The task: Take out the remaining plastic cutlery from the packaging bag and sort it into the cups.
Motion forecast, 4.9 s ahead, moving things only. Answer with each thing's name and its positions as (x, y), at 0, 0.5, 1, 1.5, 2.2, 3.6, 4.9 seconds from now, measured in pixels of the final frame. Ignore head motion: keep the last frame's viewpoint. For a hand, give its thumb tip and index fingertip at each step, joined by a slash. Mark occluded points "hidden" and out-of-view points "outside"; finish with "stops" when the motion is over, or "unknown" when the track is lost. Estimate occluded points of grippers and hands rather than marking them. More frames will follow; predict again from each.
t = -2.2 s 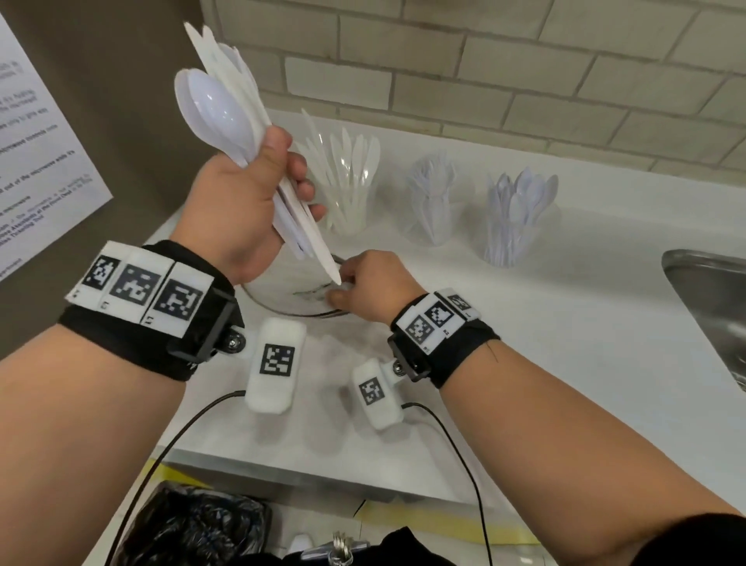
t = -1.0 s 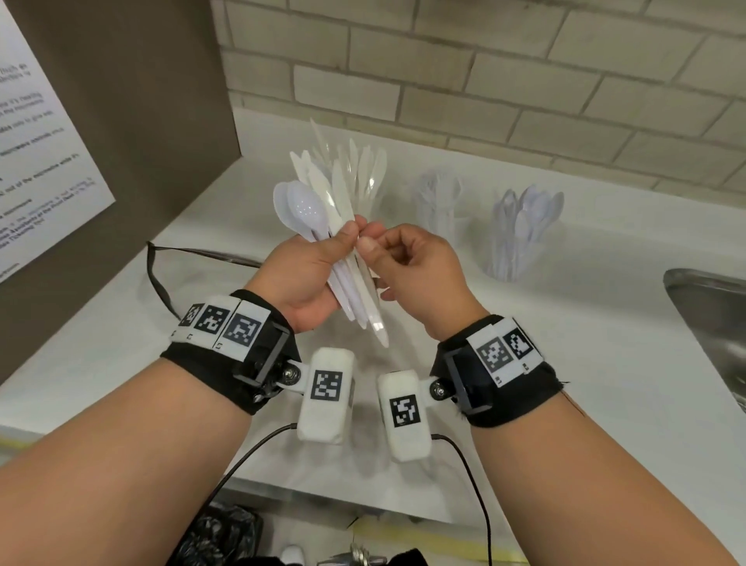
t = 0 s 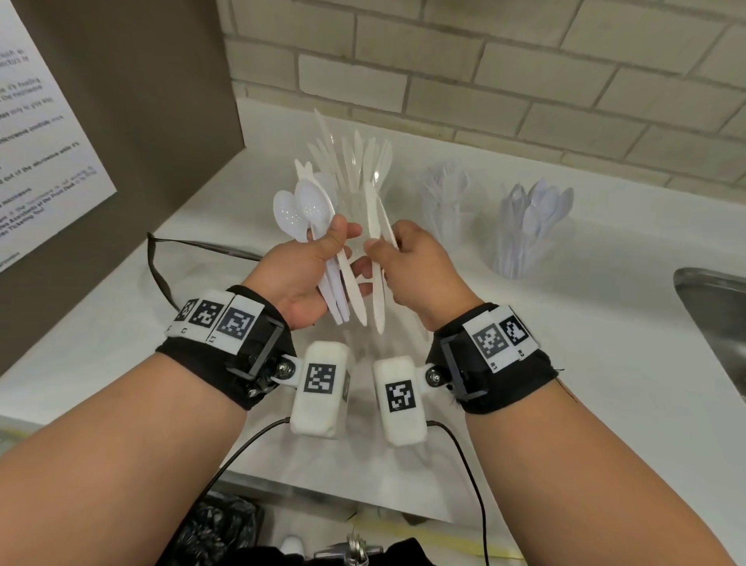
bunch of white plastic spoons: (318, 245) (340, 255) (327, 251) (342, 260) (300, 250) (305, 237) (389, 249)
bunch of white plastic knives: (373, 254) (364, 231) (389, 233) (406, 215) (435, 140) hidden hidden
left hand: (349, 219)/(366, 231) (355, 214)/(398, 227) (353, 236)/(380, 238) (371, 249)/(385, 252) (322, 243)/(338, 255) (273, 180)/(358, 227) (386, 236)/(399, 251)
right hand: (369, 239)/(373, 248) (358, 226)/(367, 239) (393, 210)/(398, 222) (370, 193)/(375, 220) (460, 108)/(454, 111) (347, 143)/(329, 179) (409, 234)/(412, 208)

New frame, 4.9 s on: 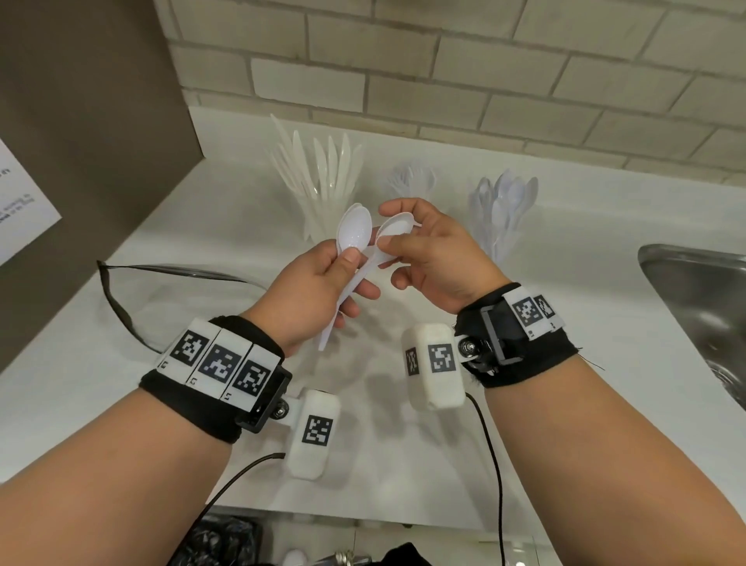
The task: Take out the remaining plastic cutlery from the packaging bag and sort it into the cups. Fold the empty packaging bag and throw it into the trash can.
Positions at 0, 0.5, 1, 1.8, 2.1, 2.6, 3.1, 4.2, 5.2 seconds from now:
bunch of white plastic spoons: (359, 257) (387, 279) hidden hidden hidden hidden hidden hidden hidden
clear plastic bag with black zip edge: (181, 301) (181, 301) (181, 301) (181, 301) (181, 301) (170, 327) (202, 260) (171, 287) (131, 394)
left hand: (355, 244)/(370, 257) (386, 320)/(377, 329) unknown
right hand: (378, 239)/(379, 213) (387, 241)/(389, 239) unknown

